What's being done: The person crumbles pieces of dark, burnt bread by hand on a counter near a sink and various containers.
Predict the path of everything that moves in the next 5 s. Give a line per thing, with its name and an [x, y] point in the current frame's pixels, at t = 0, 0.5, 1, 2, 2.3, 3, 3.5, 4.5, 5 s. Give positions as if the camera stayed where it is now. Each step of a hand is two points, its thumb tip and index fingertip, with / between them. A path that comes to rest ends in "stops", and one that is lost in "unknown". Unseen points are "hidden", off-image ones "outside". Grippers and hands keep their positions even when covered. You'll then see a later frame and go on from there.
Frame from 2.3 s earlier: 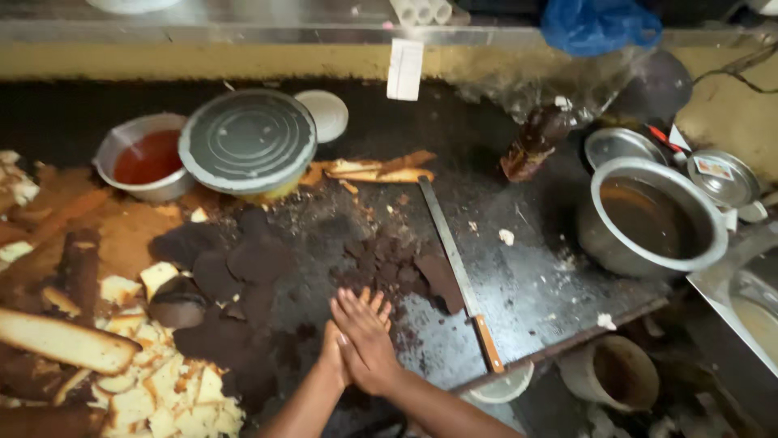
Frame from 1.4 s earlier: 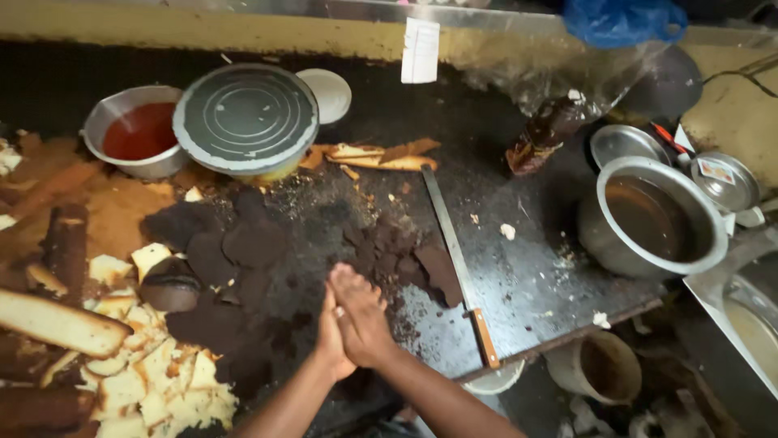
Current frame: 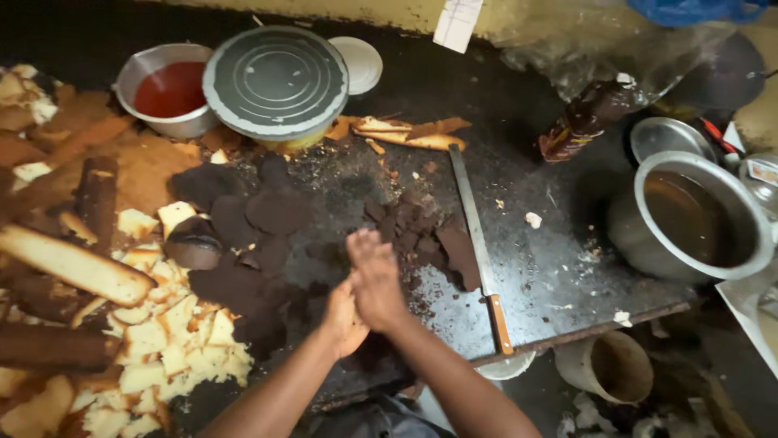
dark burnt bread pieces and crumbs: [362, 298] [352, 306] [367, 291] [367, 268] [374, 254] [369, 292] [377, 291] [361, 287] [361, 307]
left hand: [347, 270]/[376, 262] [337, 323]/[334, 301] [322, 322]/[321, 303] [331, 284]/[314, 253] [330, 285]/[309, 252] [329, 274]/[332, 245] [333, 268]/[328, 242] [281, 294]/[280, 279] [336, 304]/[353, 310]
right hand: [351, 275]/[350, 240] [363, 318]/[356, 293] [371, 274]/[372, 261] [362, 257]/[364, 242] [373, 249]/[373, 243] [379, 299]/[376, 276] [387, 285]/[384, 272] [360, 286]/[363, 267] [375, 308]/[366, 295]

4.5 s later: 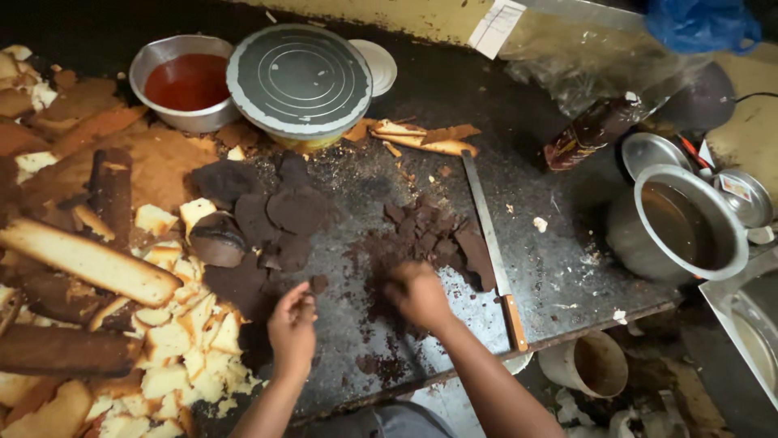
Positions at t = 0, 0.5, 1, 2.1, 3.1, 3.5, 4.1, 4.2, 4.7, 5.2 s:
dark burnt bread pieces and crumbs: [389, 292] [387, 312] [395, 302] [417, 297] [409, 298] [419, 298] [381, 289] [378, 300] [389, 294] [394, 292]
left hand: [310, 298]/[307, 284] [361, 309]/[377, 315] [368, 296]/[388, 298] [403, 267]/[433, 266] [402, 266]/[414, 244] [402, 249]/[381, 233] [368, 294]/[360, 277] [364, 289]/[353, 270] [380, 267]/[398, 254] [380, 260]/[415, 247]
right hand: [389, 291]/[391, 272] [405, 312]/[397, 300] [412, 296]/[405, 283] [420, 284]/[438, 244] [401, 296]/[406, 255] [435, 324]/[457, 295] [379, 299]/[382, 264] [383, 309]/[376, 290] [392, 266]/[384, 256] [380, 295]/[375, 265]

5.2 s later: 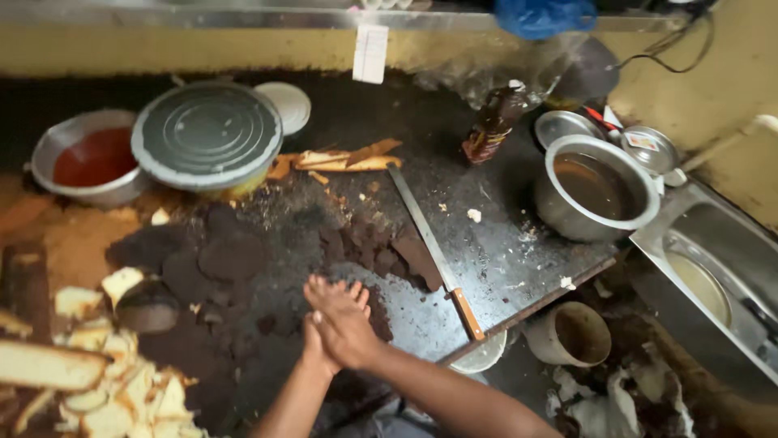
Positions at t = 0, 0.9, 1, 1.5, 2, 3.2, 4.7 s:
dark burnt bread pieces and crumbs: [334, 319] [357, 320] [355, 326] [353, 332] [353, 327] [343, 340] [336, 318]
left hand: [315, 291]/[347, 270] [347, 296]/[370, 283] [332, 296]/[362, 285] [342, 308]/[363, 293] [339, 297]/[367, 281] [315, 316]/[353, 307] [317, 307]/[322, 301]
right hand: [320, 326]/[311, 297] [344, 319]/[336, 287] [357, 306]/[352, 274] [346, 320]/[337, 287] [343, 331]/[335, 295] [332, 323]/[316, 293] [354, 327]/[342, 308]

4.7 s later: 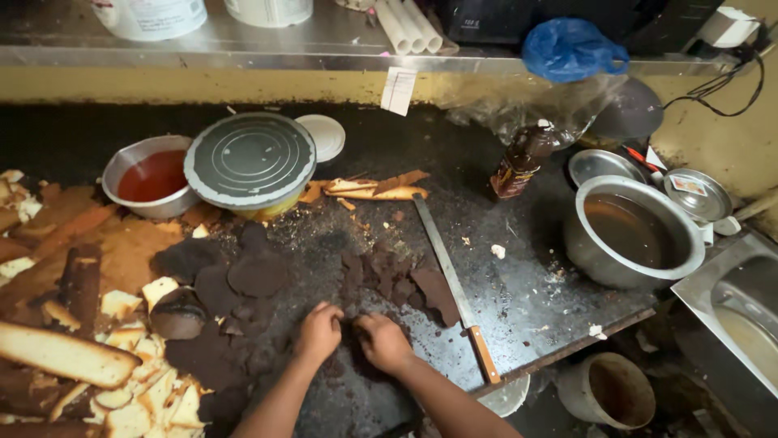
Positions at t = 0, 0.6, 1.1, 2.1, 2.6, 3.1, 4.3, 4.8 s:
dark burnt bread pieces and crumbs: [350, 331] [344, 332] [341, 329] [339, 333] [334, 332] [342, 329] [342, 337] [363, 353]
left hand: [334, 318]/[339, 313] [328, 306]/[352, 287] [325, 305]/[352, 292] [322, 304]/[343, 282] [312, 300]/[343, 283] [331, 299]/[354, 283] [289, 298]/[333, 279] [369, 402]/[341, 352]
right hand: [366, 342]/[356, 321] [339, 334]/[329, 308] [350, 323]/[335, 299] [334, 328]/[328, 293] [336, 323]/[334, 286] [335, 314]/[333, 279] [344, 338]/[335, 300] [382, 372]/[388, 325]

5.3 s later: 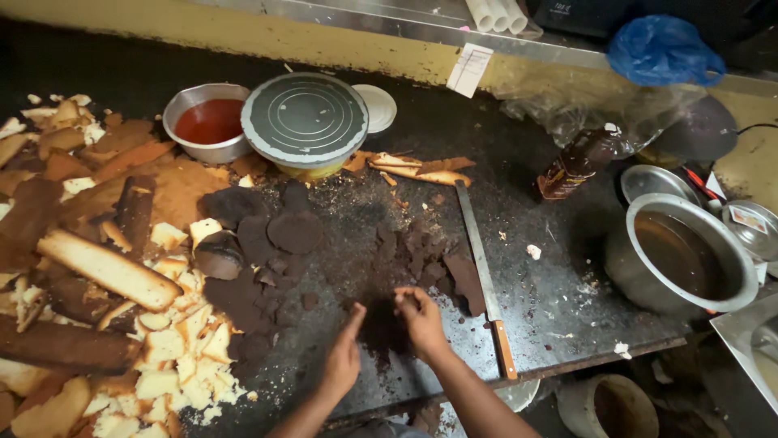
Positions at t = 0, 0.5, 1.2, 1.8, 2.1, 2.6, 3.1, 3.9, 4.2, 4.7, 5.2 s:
dark burnt bread pieces and crumbs: [383, 326] [368, 317] [368, 320] [381, 316] [379, 321] [379, 338] [394, 313] [354, 324] [354, 320] [360, 315] [370, 311]
left hand: [359, 336]/[368, 309] [355, 282]/[386, 271] [363, 292]/[389, 282] [361, 284]/[366, 274] [374, 312]/[369, 291] [367, 348]/[366, 331] [372, 278]/[376, 271] [344, 307]/[358, 303] [342, 289]/[369, 276] [354, 285]/[382, 277] [368, 283]/[389, 271]
right hand: [398, 296]/[396, 291] [361, 320]/[358, 290] [361, 309]/[359, 275] [385, 339]/[395, 301] [382, 315]/[381, 286] [387, 357]/[386, 332] [418, 319]/[415, 314] [364, 306]/[354, 288] [336, 315]/[339, 274] [357, 292]/[372, 253] [365, 290]/[374, 250]

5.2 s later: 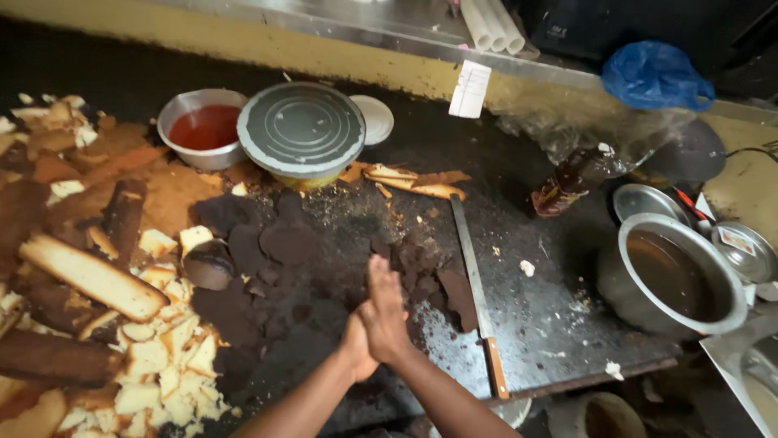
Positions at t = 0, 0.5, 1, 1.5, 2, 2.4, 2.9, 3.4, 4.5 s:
dark burnt bread pieces and crumbs: [372, 326] [396, 315] [412, 294] [400, 283] [371, 334] [371, 328] [377, 330] [376, 330] [394, 341]
left hand: [371, 297]/[391, 286] [385, 282]/[376, 270] [371, 299]/[377, 299] [346, 319]/[360, 324] [361, 304]/[385, 291] [362, 299]/[392, 294] [369, 299]/[380, 265] [359, 288]/[388, 273] [381, 339]/[387, 325]
right hand: [367, 306]/[377, 264] [406, 312]/[415, 291] [408, 293]/[411, 277] [401, 284]/[396, 276] [350, 336]/[350, 301] [359, 319]/[373, 274] [358, 341]/[368, 291] [360, 332]/[373, 288] [396, 361]/[402, 328]

